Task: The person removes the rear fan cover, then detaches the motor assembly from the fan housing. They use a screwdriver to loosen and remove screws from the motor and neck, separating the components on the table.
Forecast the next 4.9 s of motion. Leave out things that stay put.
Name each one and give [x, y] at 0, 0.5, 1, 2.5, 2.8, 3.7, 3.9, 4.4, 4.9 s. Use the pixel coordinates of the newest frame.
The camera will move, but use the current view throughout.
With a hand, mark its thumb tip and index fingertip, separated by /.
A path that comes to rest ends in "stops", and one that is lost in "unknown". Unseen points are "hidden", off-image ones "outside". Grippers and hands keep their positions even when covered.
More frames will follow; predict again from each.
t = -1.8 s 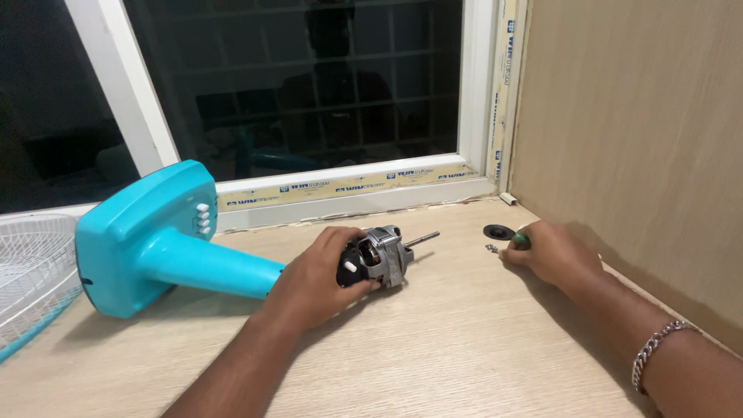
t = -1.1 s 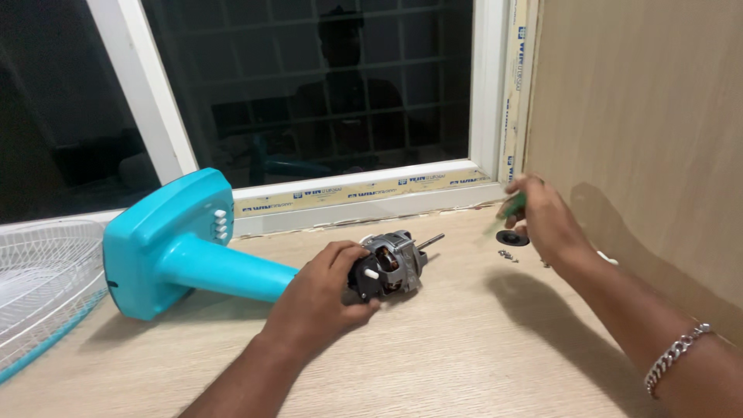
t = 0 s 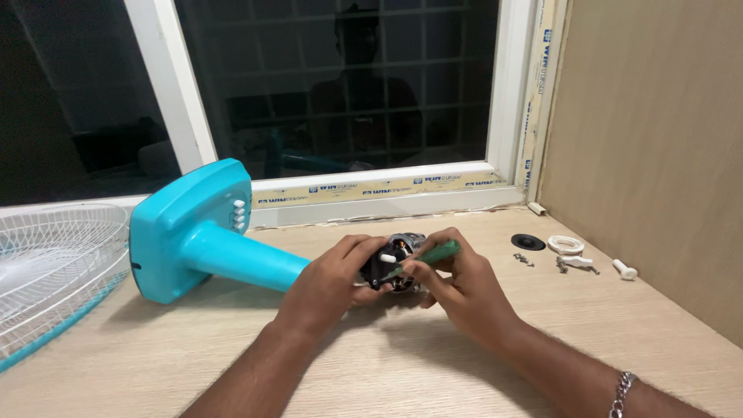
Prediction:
metal fan motor: [398, 260] [391, 253] [391, 252] [385, 252] [384, 253] [390, 259] [390, 257] [380, 249] [381, 252]
green-handled screwdriver: [431, 255] [425, 246] [426, 250] [408, 256] [406, 257] [397, 266] [397, 272] [392, 264] [396, 258]
black gearbox cover plate: [382, 264] [374, 253] [375, 254] [370, 253] [370, 254] [377, 261] [371, 261] [359, 252] [362, 252]
white plastic gear shaft: [388, 258] [380, 244] [380, 244] [374, 244] [375, 245] [384, 255] [378, 256] [363, 244] [368, 243]
left hand: [388, 296]/[385, 239] [387, 281]/[371, 230] [389, 284]/[371, 231] [381, 278]/[367, 228] [382, 281]/[367, 230] [368, 289]/[380, 238] [375, 289]/[374, 238] [371, 279]/[357, 232] [374, 279]/[362, 231]
right hand: [414, 265]/[421, 256] [404, 252]/[416, 250] [405, 255]/[417, 253] [404, 269]/[399, 221] [403, 270]/[396, 222] [400, 278]/[388, 239] [401, 285]/[391, 260] [407, 279]/[390, 251] [398, 269]/[388, 224]

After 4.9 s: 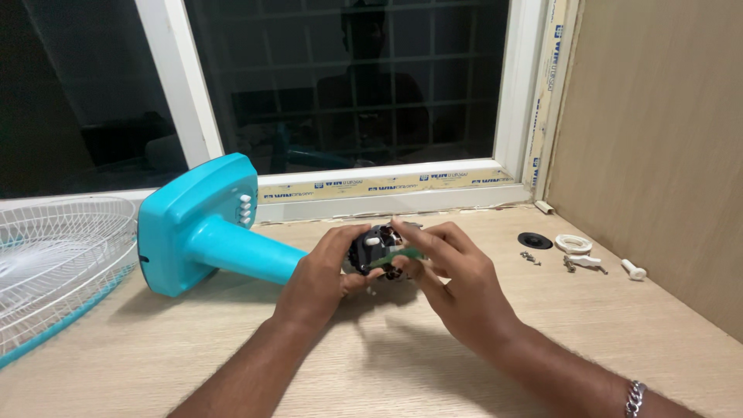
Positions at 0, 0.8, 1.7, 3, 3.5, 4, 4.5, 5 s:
metal fan motor: [385, 250] [389, 253] [387, 254] [389, 255] [386, 253] [404, 254] stops
green-handled screwdriver: [402, 255] [408, 255] [403, 255] [418, 252] [413, 249] [416, 276] stops
black gearbox cover plate: [367, 250] [372, 252] [372, 254] [373, 255] [368, 254] [389, 259] stops
white plastic gear shaft: [373, 240] [378, 243] [378, 243] [380, 245] [374, 243] [398, 251] stops
left hand: [379, 277]/[366, 228] [386, 281]/[372, 230] [384, 279]/[377, 229] [386, 282]/[382, 233] [383, 277]/[372, 232] [390, 288]/[391, 240] [381, 291]/[395, 241] [379, 292]/[395, 241]
right hand: [403, 267]/[393, 222] [403, 266]/[395, 225] [412, 270]/[398, 234] [417, 264]/[411, 224] [413, 262]/[400, 230] [388, 288]/[405, 292] [388, 287]/[397, 282] [392, 291]/[399, 288]

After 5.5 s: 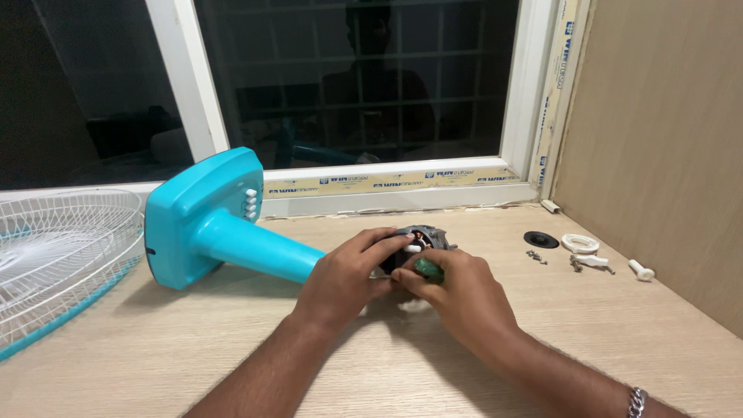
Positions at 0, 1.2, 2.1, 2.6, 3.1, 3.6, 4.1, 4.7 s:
green-handled screwdriver: [426, 268] [456, 247] [556, 245] [512, 226] [429, 275] [439, 261] [549, 203] [578, 224]
black gearbox cover plate: [402, 255] [394, 258] [385, 261] [388, 263] [394, 265] [407, 269] [517, 214] [563, 253]
white plastic gear shaft: [413, 248] [400, 249] [388, 256] [387, 257] hidden hidden hidden hidden
left hand: [392, 286]/[406, 235] [401, 286]/[401, 231] [384, 287]/[387, 236] [393, 292]/[395, 242] [400, 290]/[395, 244] [407, 301]/[403, 243] [420, 280]/[406, 232] [427, 246]/[412, 221]
right hand: [398, 280]/[407, 284] [431, 259]/[431, 253] [542, 266]/[550, 261] [484, 237]/[496, 243] [403, 283]/[411, 267] [413, 266]/[416, 270] [528, 210]/[529, 218] [572, 237]/[580, 239]

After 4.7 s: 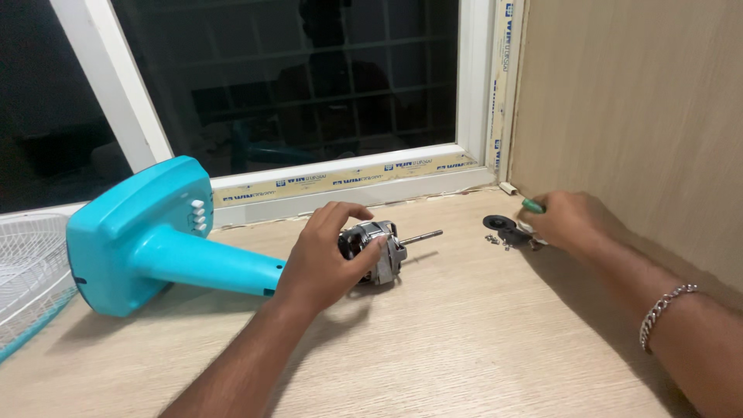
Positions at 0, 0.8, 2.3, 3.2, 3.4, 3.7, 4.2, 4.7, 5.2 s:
metal fan motor: [375, 252] [368, 254] [366, 251] [362, 249] [362, 248] [361, 247] [364, 251] stops
green-handled screwdriver: [533, 207] hidden [403, 222] [373, 264] [373, 266] [389, 256] [417, 234] [450, 213] [437, 228]
white plastic gear: hidden [334, 257] [343, 254] [347, 262] [349, 264] [357, 266] [361, 240] [338, 239] [377, 236]
white plastic gear shaft: hidden [338, 261] [351, 258] [349, 265] [349, 267] [348, 270] [372, 239] [402, 208] [392, 232]
left hand: [382, 244]/[367, 220] [349, 283]/[330, 239] [365, 287]/[330, 250] [371, 284]/[333, 257] [369, 285]/[334, 256] [365, 289]/[330, 257] [373, 266]/[360, 210] [350, 252]/[343, 230] [387, 255]/[379, 225]
right hand: [528, 220]/[536, 220] outside/[664, 12] [370, 241]/[378, 246] [357, 275]/[362, 262] [362, 280]/[370, 266] [372, 261]/[368, 253] [386, 236]/[378, 234] [426, 199]/[419, 224] [408, 231]/[402, 234]

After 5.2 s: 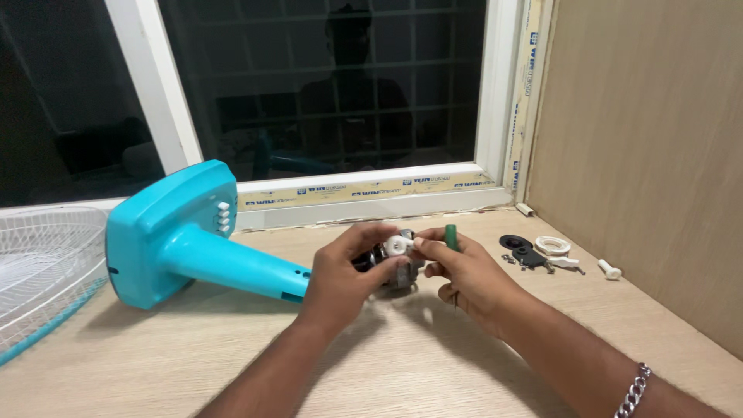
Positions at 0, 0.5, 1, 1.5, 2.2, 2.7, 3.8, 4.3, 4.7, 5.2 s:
green-handled screwdriver: [452, 242] [505, 227] [579, 240] [574, 229] [445, 263] [485, 224] [439, 239] [439, 237] [433, 238] [423, 252]
white plastic gear: [396, 245] [476, 235] hidden hidden [581, 266] stops
white plastic gear shaft: [410, 243] [464, 229] hidden hidden [572, 251] stops
left hand: [402, 264]/[395, 235] [462, 261]/[455, 219] [490, 263]/[484, 238] [447, 246]/[441, 220] [374, 257]/[359, 258] [402, 316]/[383, 238] [393, 302]/[376, 259] [390, 298]/[381, 258] stops
right hand: [423, 243]/[416, 245] [473, 236]/[473, 236] [569, 254]/[578, 250] [558, 244]/[574, 246] [425, 280]/[433, 276] [478, 221]/[470, 233] [428, 251]/[428, 234] [422, 248]/[435, 231] [415, 251]/[427, 231] [403, 260]/[419, 240]

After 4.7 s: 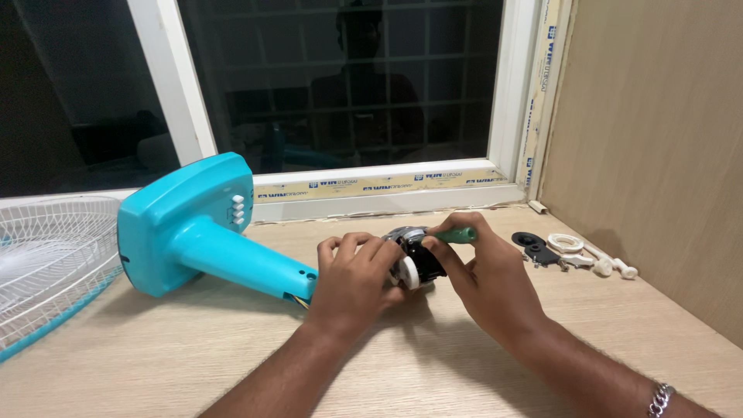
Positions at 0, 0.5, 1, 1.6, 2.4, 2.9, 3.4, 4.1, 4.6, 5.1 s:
metal fan motor: [412, 255] [405, 251] [405, 253] [406, 252] [406, 253] [406, 254] [398, 250] [392, 253] [394, 249] [386, 248]
green-handled screwdriver: [450, 236] [440, 250] [438, 249] [440, 250] [436, 247] [436, 248] [414, 239] [401, 214] [406, 223] hidden
left hand: [403, 293]/[397, 254] [402, 292]/[393, 253] [404, 297]/[396, 254] [403, 297]/[395, 254] [402, 294]/[394, 255] [402, 295]/[396, 251] [401, 275]/[384, 254] [395, 279]/[378, 250] [392, 280]/[380, 246] [386, 272]/[373, 243]
right hand: [432, 248]/[444, 229] [420, 257]/[436, 237] [418, 255]/[434, 235] [419, 255]/[433, 239] [417, 252]/[433, 239] [417, 254]/[430, 240] [401, 248]/[411, 222] [389, 227]/[389, 207] [395, 231]/[387, 204] [389, 241]/[366, 208]

